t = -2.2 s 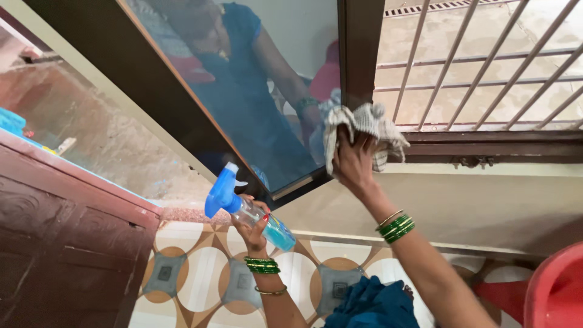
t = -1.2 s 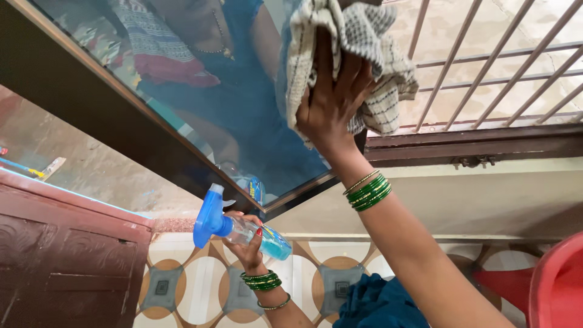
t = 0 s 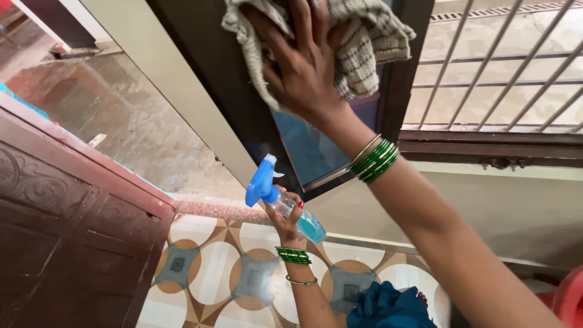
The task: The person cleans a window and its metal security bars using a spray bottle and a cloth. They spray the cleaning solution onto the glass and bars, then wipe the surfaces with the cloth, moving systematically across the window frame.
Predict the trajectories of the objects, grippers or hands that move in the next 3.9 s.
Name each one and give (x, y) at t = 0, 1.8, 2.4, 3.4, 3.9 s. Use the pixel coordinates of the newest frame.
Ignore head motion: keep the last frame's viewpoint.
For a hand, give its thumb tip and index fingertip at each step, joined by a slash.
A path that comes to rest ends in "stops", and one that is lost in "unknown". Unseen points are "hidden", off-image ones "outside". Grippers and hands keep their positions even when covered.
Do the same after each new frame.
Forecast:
spray bottle with blue trigger head: (285, 204) (288, 218) (284, 214) (299, 221) (287, 213)
checked off-white cloth: (323, 46) hidden (378, 152) (328, 88) (335, 156)
dark-framed glass window shutter: (305, 100) (292, 103) (293, 106) (309, 98) (313, 81)
left hand: (302, 204)/(278, 187) (305, 220)/(279, 201) (301, 215)/(279, 197) (314, 222)/(288, 203) (302, 215)/(282, 196)

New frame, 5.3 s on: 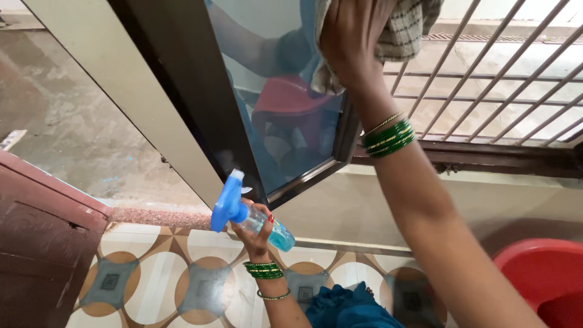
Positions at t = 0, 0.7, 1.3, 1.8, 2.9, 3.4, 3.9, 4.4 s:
spray bottle with blue trigger head: (252, 219) (247, 218) (249, 223) (268, 223) (267, 222) (267, 221) (277, 231) (279, 236)
checked off-white cloth: hidden (350, 128) (339, 162) (358, 111) (328, 162) (328, 174) (355, 108) (348, 130)
dark-framed glass window shutter: (273, 91) (270, 83) (272, 95) (290, 87) (313, 88) (298, 94) (285, 94) (287, 95)
left hand: (270, 219)/(240, 200) (265, 222)/(237, 201) (268, 221)/(241, 205) (285, 223)/(250, 200) (283, 224)/(262, 204) (285, 221)/(260, 204) (293, 228)/(265, 213) (297, 232)/(266, 218)

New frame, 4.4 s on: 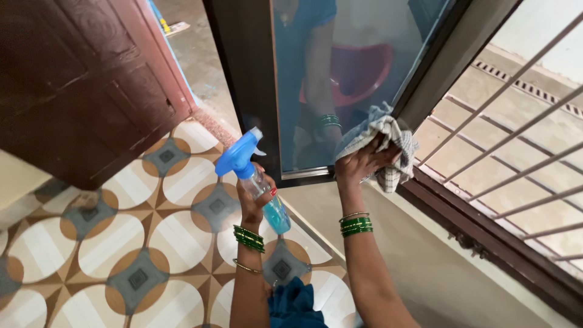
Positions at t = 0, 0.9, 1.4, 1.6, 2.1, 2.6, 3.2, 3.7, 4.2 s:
spray bottle with blue trigger head: (258, 187) (233, 192) (218, 189) (217, 186) (223, 186) (224, 182) (223, 185) (217, 183) (214, 177)
checked off-white cloth: (381, 149) (299, 178) (285, 73) (287, 86) (302, 179) (300, 204) (300, 144) (278, 88) (293, 178)
dark-framed glass window shutter: (337, 82) (325, 73) (335, 112) (335, 124) (340, 120) (332, 118) (337, 97) (328, 128) (325, 120)
left hand: (272, 193)/(260, 168) (240, 200)/(235, 157) (216, 197)/(238, 159) (216, 195)/(240, 160) (223, 198)/(246, 164) (225, 194)/(247, 159) (223, 198)/(249, 160) (216, 197)/(241, 160) (215, 189)/(235, 151)
right hand: (356, 141)/(384, 134) (279, 193)/(289, 171) (241, 79)/(258, 52) (249, 73)/(254, 52) (269, 174)/(281, 171) (271, 198)/(278, 194) (264, 144)/(280, 128) (244, 76)/(252, 51) (258, 175)/(267, 171)

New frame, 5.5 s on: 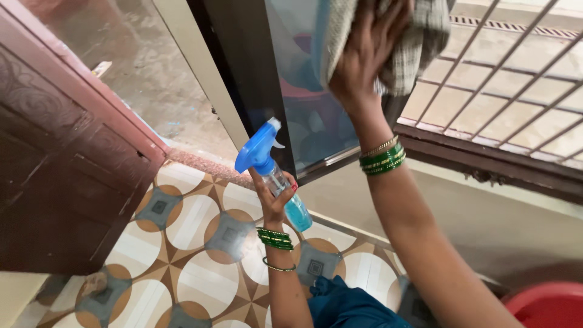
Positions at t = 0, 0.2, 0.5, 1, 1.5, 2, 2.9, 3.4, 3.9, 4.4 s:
spray bottle with blue trigger head: (276, 181) (282, 179) (285, 180) (283, 179) (285, 179) (289, 179) (284, 184) (279, 185) (277, 184) (268, 183)
checked off-white cloth: (387, 41) (387, 72) (375, 128) (364, 140) (340, 116) (418, 38) (386, 63) (384, 74) (333, 99) (403, 48)
dark-framed glass window shutter: (305, 82) (319, 63) (337, 54) (316, 64) (308, 57) (311, 69) (311, 68) (310, 76) (322, 58) (298, 55)
left hand: (293, 189)/(250, 154) (298, 188)/(260, 157) (301, 188)/(282, 162) (298, 184)/(287, 167) (301, 185)/(282, 166) (306, 187)/(285, 164) (299, 190)/(261, 152) (294, 192)/(257, 152) (294, 191)/(258, 152) (281, 192)/(254, 156)
right hand: (331, 38)/outside (339, 86)/(376, 59) (335, 138)/(355, 118) (336, 153)/(348, 133) (308, 135)/(301, 122) (393, 42)/(393, 8) (370, 64)/(381, 30) (381, 66)/(385, 16) (304, 111)/(304, 84) (357, 44)/(394, 11)

